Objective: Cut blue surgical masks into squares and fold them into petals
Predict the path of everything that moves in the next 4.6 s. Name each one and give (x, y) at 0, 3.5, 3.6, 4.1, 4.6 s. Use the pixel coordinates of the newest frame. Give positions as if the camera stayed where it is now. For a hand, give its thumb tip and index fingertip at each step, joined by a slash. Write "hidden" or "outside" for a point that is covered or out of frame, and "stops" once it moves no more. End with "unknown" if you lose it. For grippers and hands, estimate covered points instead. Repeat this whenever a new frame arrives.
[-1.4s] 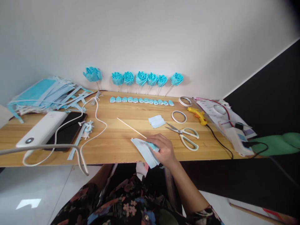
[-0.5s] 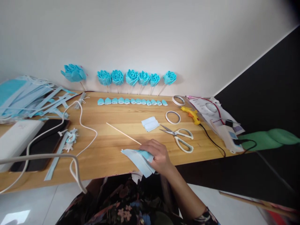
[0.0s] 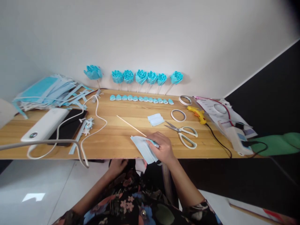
blue surgical mask piece: (145, 149) (149, 117) (150, 116) (149, 104) (136, 99)
left hand: (137, 164)/(138, 164) (153, 108)/(151, 97) (155, 107)/(152, 97) (152, 110)/(149, 109) (140, 103)/(140, 103)
right hand: (149, 141)/(145, 141) (179, 134)/(181, 119) (166, 125)/(171, 108) (153, 105)/(158, 112) (188, 134)/(185, 129)

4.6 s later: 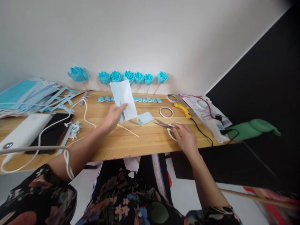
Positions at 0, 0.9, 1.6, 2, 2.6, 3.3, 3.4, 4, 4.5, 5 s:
blue surgical mask piece: (124, 99) (121, 98) (120, 94) (119, 95) (120, 95) (121, 96) (121, 96) (121, 95) (121, 95) (127, 97)
white-handled scissors: (170, 128) (171, 131) (141, 121) (139, 120) (139, 120) (141, 121) (141, 121) (140, 121) (140, 120) (138, 118)
left hand: (128, 103)/(128, 103) (131, 105)/(128, 99) (131, 104)/(128, 99) (131, 103)/(128, 99) (131, 103)/(128, 99) (132, 104)/(129, 100) (132, 104)/(129, 100) (132, 104)/(128, 100) (133, 107)/(130, 102) (135, 110)/(133, 105)
right hand: (175, 129)/(172, 125) (179, 135)/(163, 128) (139, 123)/(135, 120) (136, 125)/(133, 119) (136, 125)/(132, 118) (137, 126)/(135, 119) (136, 127)/(136, 119) (137, 128)/(137, 121) (136, 126)/(137, 120) (136, 123)/(139, 122)

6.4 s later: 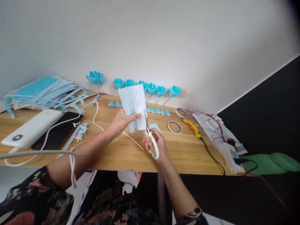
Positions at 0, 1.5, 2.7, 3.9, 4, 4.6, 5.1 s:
blue surgical mask piece: (134, 107) (137, 111) (139, 115) (140, 117) (140, 117) (136, 122) (136, 121)
left hand: (142, 114)/(139, 109) (144, 117)/(138, 109) (145, 119)/(139, 108) (146, 121)/(140, 111) (146, 121)/(140, 111) (142, 114)/(138, 113) (143, 115)/(139, 112)

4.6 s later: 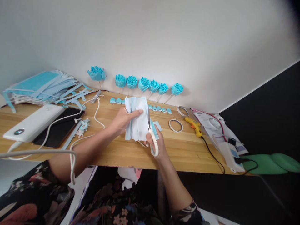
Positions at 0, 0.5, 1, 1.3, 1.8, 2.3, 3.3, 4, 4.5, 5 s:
blue surgical mask piece: (137, 119) (138, 118) (138, 120) (138, 120) (138, 120) (138, 121) (139, 125) (139, 125) (138, 126) (138, 128)
left hand: (144, 111)/(140, 110) (146, 112)/(141, 109) (146, 114)/(142, 111) (146, 112)/(142, 110) (146, 112)/(141, 110) (145, 112)/(141, 111) (147, 115)/(143, 114) (147, 116)/(143, 114) (148, 116)/(143, 115) (147, 116)/(142, 116)

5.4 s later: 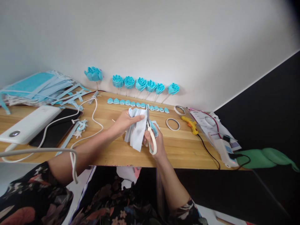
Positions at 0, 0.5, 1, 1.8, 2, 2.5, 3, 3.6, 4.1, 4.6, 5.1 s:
blue surgical mask piece: (136, 129) (137, 129) (134, 124) (142, 125) (145, 119) (220, 113) (214, 125) (181, 103) (154, 115) (155, 114) (145, 115)
white-handled scissors: (150, 129) (150, 129) (149, 129) (169, 110) (167, 105) (277, 96) (256, 111) (220, 87) (182, 116) (181, 114) (167, 117)
thin wooden stick: hidden hidden hidden (142, 145) (142, 145) (131, 137) (148, 116) (137, 114) stops
thin mask edge strip: hidden hidden hidden hidden hidden (176, 132) (176, 147) (152, 129) (151, 134) (145, 136) (147, 134)
left hand: (146, 116)/(140, 118) (145, 116)/(141, 118) (139, 109)/(137, 110) (153, 115)/(145, 116) (156, 108)/(150, 108) (125, 135)/(127, 136) (143, 115)/(144, 117) (153, 105)/(161, 116) (142, 111)/(140, 99) (147, 107)/(149, 86) (139, 109)/(139, 109)
right hand: (143, 130)/(147, 132) (141, 131)/(147, 132) (143, 134)/(146, 120) (158, 118)/(162, 106) (157, 111)/(161, 101) (243, 102)/(255, 89) (233, 114)/(235, 102) (202, 91)/(201, 78) (174, 116)/(176, 107) (173, 115)/(171, 106) (162, 114)/(163, 110)

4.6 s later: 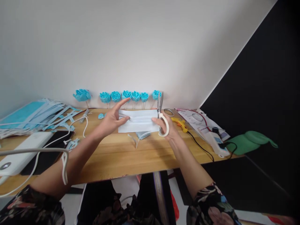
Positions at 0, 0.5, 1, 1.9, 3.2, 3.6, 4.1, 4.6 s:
blue surgical mask piece: (138, 121) (132, 124) (136, 136) (129, 123) (132, 123) (137, 128) (137, 126) (125, 115)
white-handled scissors: (161, 116) (152, 121) (137, 118) (144, 118) (153, 130) hidden hidden hidden
left hand: (130, 117)/(129, 98) (126, 119)/(126, 119) (130, 127)/(130, 131) (121, 116)/(122, 117) (129, 129)/(129, 124) (134, 135)/(135, 131) (127, 123)/(128, 131) (114, 112)/(118, 110)
right hand: (153, 119)/(152, 111) (146, 120)/(148, 116) (131, 126)/(131, 117) (139, 119)/(138, 116) (149, 130)/(146, 128) (143, 114)/(141, 122) (144, 114)/(149, 122) (140, 119)/(137, 118)

